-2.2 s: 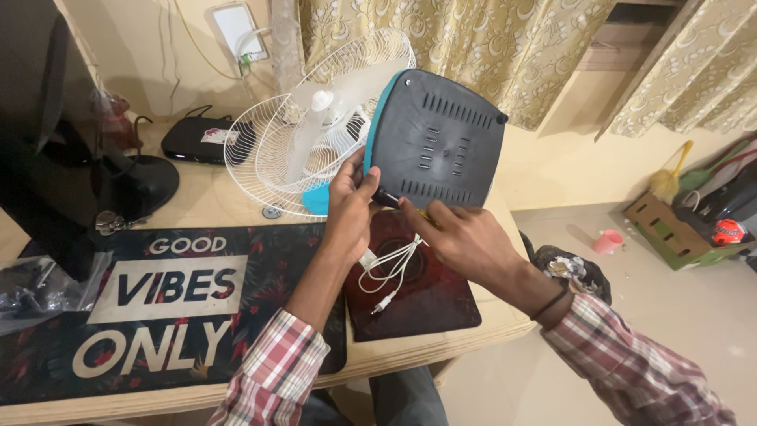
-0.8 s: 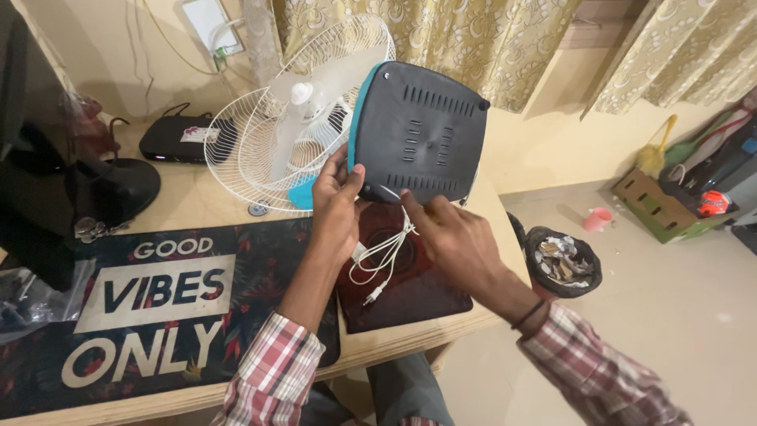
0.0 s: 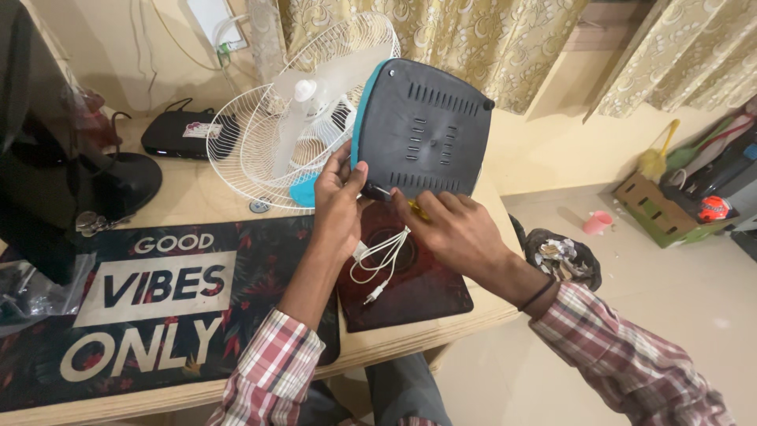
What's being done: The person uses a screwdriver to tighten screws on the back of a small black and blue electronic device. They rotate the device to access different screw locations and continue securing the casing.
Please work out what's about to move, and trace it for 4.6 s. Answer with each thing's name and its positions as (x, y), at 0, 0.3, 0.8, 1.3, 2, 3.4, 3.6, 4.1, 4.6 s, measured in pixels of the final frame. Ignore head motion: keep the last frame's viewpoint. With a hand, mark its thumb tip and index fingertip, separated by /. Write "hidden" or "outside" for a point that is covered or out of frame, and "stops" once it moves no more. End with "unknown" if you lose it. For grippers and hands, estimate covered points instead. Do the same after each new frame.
yellow-handled screwdriver: (414, 206) (408, 206) (406, 214) (404, 222) (397, 197) (393, 198) (392, 196) (390, 194) (386, 192)
left hand: (362, 163)/(359, 141) (364, 164)/(360, 143) (365, 168)/(359, 147) (364, 166)/(359, 145) (378, 196)/(374, 151) (374, 191)/(372, 180) (375, 191)/(373, 179) (377, 192)/(377, 175) (377, 191)/(385, 157)
right hand: (423, 225)/(396, 191) (420, 227)/(394, 194) (397, 213)/(393, 201) (412, 217)/(390, 224) (405, 203)/(391, 203) (402, 212)/(396, 194) (403, 210)/(396, 191) (402, 203)/(401, 197) (405, 209)/(406, 208)

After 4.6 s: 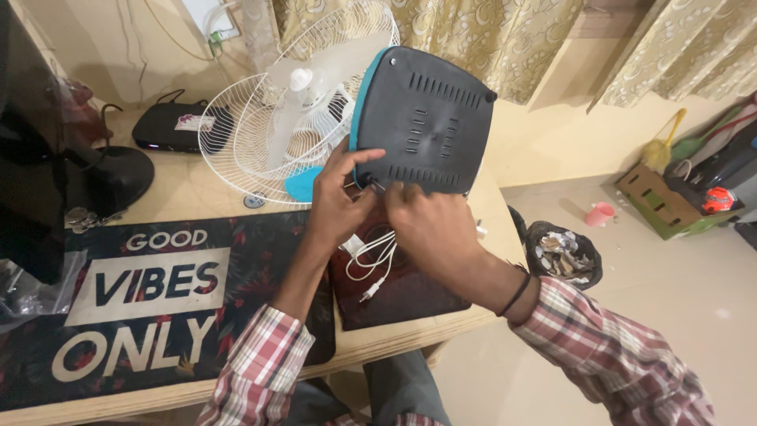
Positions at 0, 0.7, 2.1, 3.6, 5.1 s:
table fan with black and blue base: (408, 115) (404, 122) (402, 112) (407, 124) (392, 171)
yellow-handled screwdriver: (382, 188) (390, 206) (384, 186) (389, 209) (478, 156)
left hand: (373, 187)/(381, 152) (369, 186)/(372, 172) (362, 183)/(364, 164) (364, 191)/(368, 174) (359, 209)/(358, 191)
right hand: (402, 206)/(403, 205) (399, 195)/(386, 212) (401, 209)/(394, 189) (399, 204)/(382, 212) (459, 157)/(470, 157)

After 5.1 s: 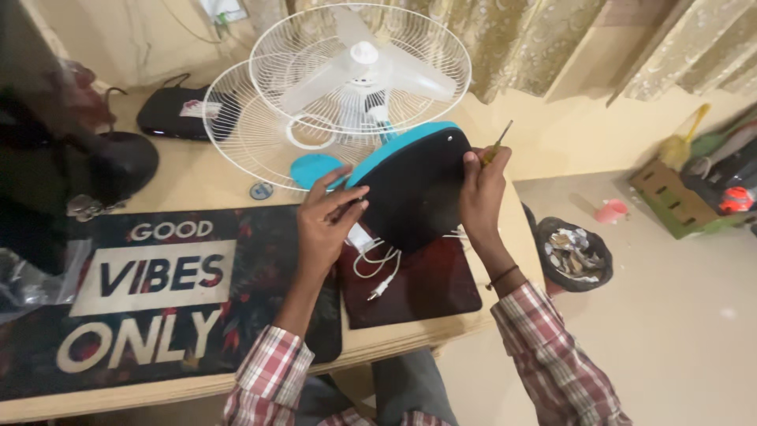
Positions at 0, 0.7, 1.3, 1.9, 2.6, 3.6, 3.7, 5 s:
table fan with black and blue base: (400, 166) (376, 151) (377, 154) (397, 143) (402, 135) (391, 137) (398, 137) (369, 148)
yellow-handled screwdriver: (492, 151) (472, 133) (469, 133) (489, 120) (491, 108) (486, 121) (498, 127) hidden
small black rubber foot: hidden hidden hidden hidden (340, 219) (322, 163) (324, 154) (303, 117)
left hand: (364, 204)/(363, 186) (328, 171)/(319, 149) (308, 210)/(302, 195) (324, 232)/(330, 221) (337, 223)/(338, 216) (325, 165)/(331, 161) (325, 153)/(327, 150) (301, 125)/(302, 118)
right hand: (472, 153)/(483, 153) (451, 136)/(465, 140) (447, 134)/(462, 138) (469, 117)/(483, 120) (475, 106)/(487, 113) (469, 116)/(475, 128) (478, 120)/(481, 135) (396, 104)/(437, 53)

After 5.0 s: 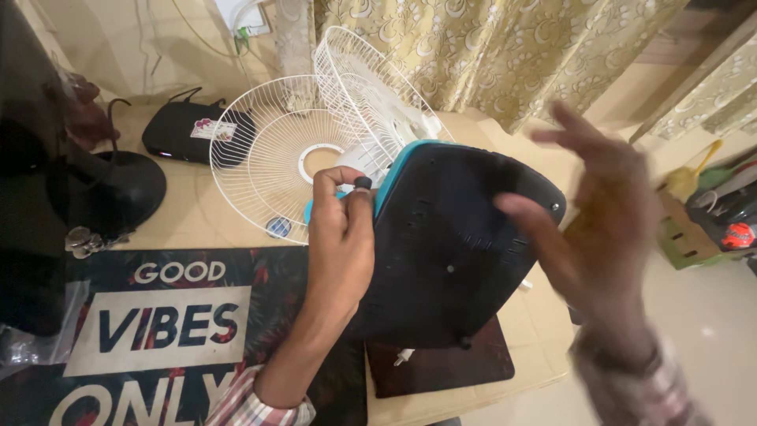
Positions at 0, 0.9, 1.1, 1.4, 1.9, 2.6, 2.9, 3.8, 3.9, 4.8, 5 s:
table fan with black and blue base: (440, 225) (444, 220) (441, 218) (438, 218) (429, 217) (415, 218) (421, 217) (419, 226) stops
yellow-handled screwdriver: hidden (490, 112) (479, 111) (471, 113) (476, 106) (462, 120) (468, 119) (445, 131) (442, 135) (433, 136) (431, 140)
small black rubber foot: (363, 182) (370, 175) (365, 172) (358, 168) (344, 159) (323, 152) (304, 157) (385, 171) (386, 174) stops
left hand: (361, 193)/(362, 183) (370, 188)/(368, 175) (367, 182)/(363, 169) (363, 179)/(358, 168) (354, 165)/(345, 151) (336, 158)/(327, 141) (321, 159)/(319, 147) (391, 178)/(383, 157) (391, 179)/(382, 165) stops
right hand: (503, 202)/(568, 150) (450, 166)/(486, 133) (443, 166)/(478, 135) (444, 159)/(479, 135) (433, 161)/(477, 126) (432, 182)/(462, 140) (439, 177)/(465, 141) (414, 187)/(437, 150) (410, 190)/(432, 152) (405, 196)/(423, 148) (410, 198)/(428, 153)

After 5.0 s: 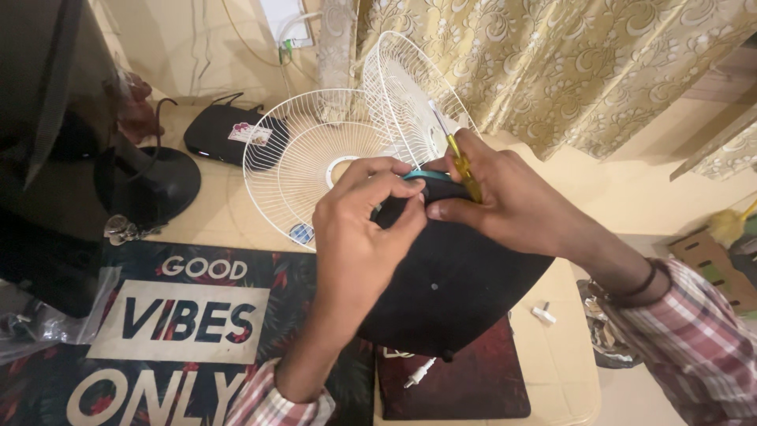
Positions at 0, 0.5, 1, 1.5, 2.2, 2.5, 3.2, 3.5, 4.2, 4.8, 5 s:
table fan with black and blue base: (445, 246) (439, 244) (450, 240) (455, 244) (455, 250) (457, 253) (475, 251) (483, 256) stops
yellow-handled screwdriver: (459, 159) (456, 153) (572, 183) (496, 227) (474, 213) (477, 216) (495, 225) (508, 239) (516, 237) (515, 233) (511, 232)
small black rubber foot: (422, 191) (411, 185) (434, 184) (455, 198) (457, 205) (473, 220) (473, 220) (490, 234) (499, 238) (500, 229) (502, 236)
left hand: (422, 196)/(411, 185) (423, 184)/(397, 160) (434, 185)/(424, 149) (445, 190)/(430, 161) (447, 196)/(424, 175) (459, 215)/(442, 169) (476, 217)/(465, 175) (482, 220)/(501, 192) (489, 220)/(503, 180) (487, 221)/(496, 194) (494, 221)/(503, 194)
right hand: (434, 214)/(455, 172) (428, 206)/(447, 163) (530, 208)/(547, 177) (505, 254)/(497, 209) (501, 252)/(481, 209) (504, 261)/(483, 215) (526, 266)/(504, 222) (522, 255)/(510, 232) (531, 269)/(533, 250) (542, 279)/(533, 231) (540, 276)/(531, 229)

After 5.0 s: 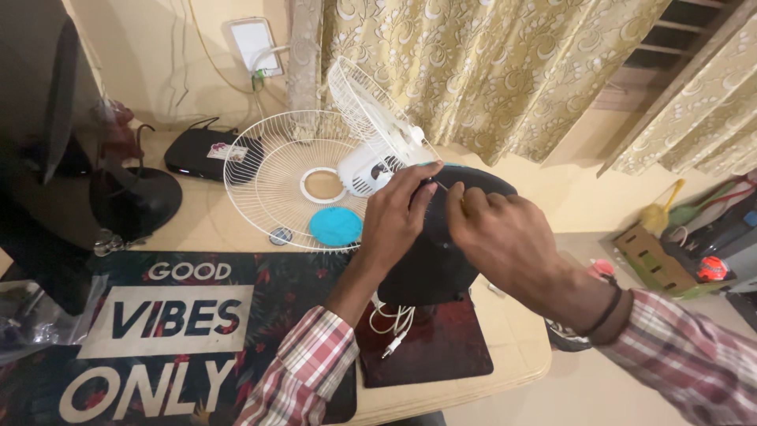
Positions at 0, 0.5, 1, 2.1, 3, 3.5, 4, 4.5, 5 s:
yellow-handled screwdriver: (447, 191) (453, 188) (453, 197) (451, 179) (467, 190) (443, 177) (460, 196) (453, 204) (448, 182)
right hand: (471, 222)/(460, 186) (460, 182)/(456, 202) (452, 205)/(465, 204) (461, 177)/(472, 190) (457, 197)/(475, 186) (476, 209)/(459, 180) (455, 180)/(442, 195) (458, 188)/(460, 198) (466, 206)/(467, 194)

